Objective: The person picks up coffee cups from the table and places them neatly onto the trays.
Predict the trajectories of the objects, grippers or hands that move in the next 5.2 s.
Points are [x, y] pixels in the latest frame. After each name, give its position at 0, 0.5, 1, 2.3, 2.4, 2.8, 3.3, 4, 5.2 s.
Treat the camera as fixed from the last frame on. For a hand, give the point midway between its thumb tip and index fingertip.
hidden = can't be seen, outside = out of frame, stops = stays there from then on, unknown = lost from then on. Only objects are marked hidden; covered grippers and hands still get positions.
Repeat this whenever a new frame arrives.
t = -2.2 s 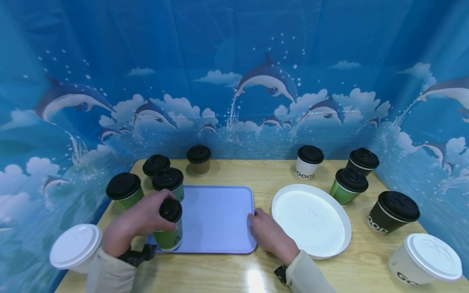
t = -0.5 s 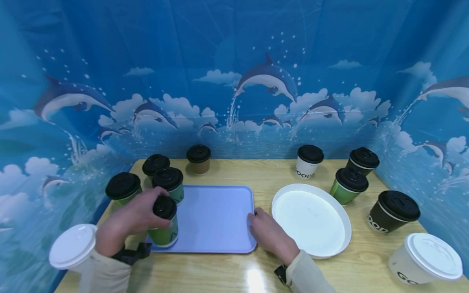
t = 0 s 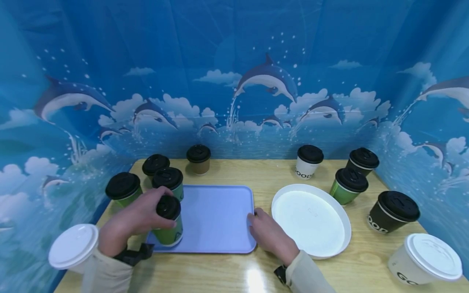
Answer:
green coffee cup with black lid: [167, 220] [161, 221] [160, 220] [163, 220] [162, 220] [162, 220] [162, 219] [161, 219] [157, 219]
left hand: [173, 210] [167, 210] [166, 209] [168, 210] [168, 210] [167, 211] [167, 211] [167, 213] [155, 204]

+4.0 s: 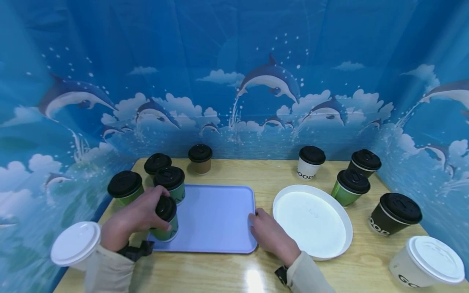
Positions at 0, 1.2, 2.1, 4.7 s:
left hand: [169, 212] [157, 203] [93, 216] unknown

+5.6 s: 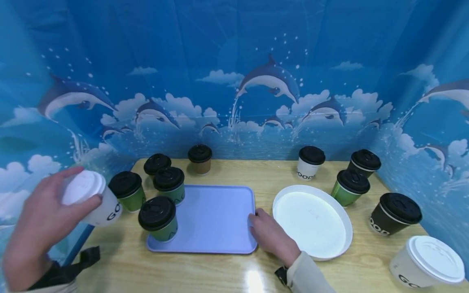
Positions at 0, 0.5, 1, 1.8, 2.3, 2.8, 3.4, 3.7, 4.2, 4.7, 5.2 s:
white coffee cup with white lid: [94, 199] [109, 189] [121, 188] [163, 187] [195, 192] [222, 197] [227, 198] [221, 194] [215, 190] [211, 187] [210, 187]
left hand: [89, 180] [104, 173] [118, 169] [164, 171] [198, 179] [225, 186] [230, 185] [224, 183] [217, 179] [212, 175] [212, 177]

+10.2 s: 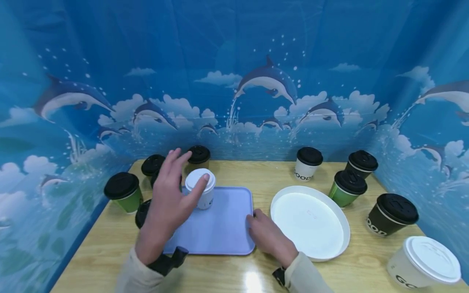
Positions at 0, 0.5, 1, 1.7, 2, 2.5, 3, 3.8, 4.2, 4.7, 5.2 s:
green coffee cup with black lid: [124, 192] [124, 192] [124, 192] [124, 192] [124, 192] [126, 192] [127, 192] [112, 181] [107, 180] [107, 176] [125, 177]
left hand: [195, 165] [89, 158] [92, 175] [112, 180] [118, 182] [127, 183] [128, 181] [104, 167] [97, 166] [97, 164] [116, 164]

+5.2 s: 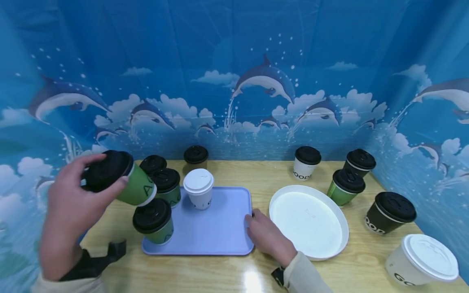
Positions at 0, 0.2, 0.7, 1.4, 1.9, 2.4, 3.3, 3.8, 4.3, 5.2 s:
green coffee cup with black lid: [121, 178] [138, 186] [168, 197] [181, 208] [184, 217] [187, 219] [188, 222] [191, 223] stops
left hand: [112, 165] [131, 171] [169, 185] [185, 195] [188, 204] [190, 210] [190, 214] [194, 215] [194, 218] [196, 219]

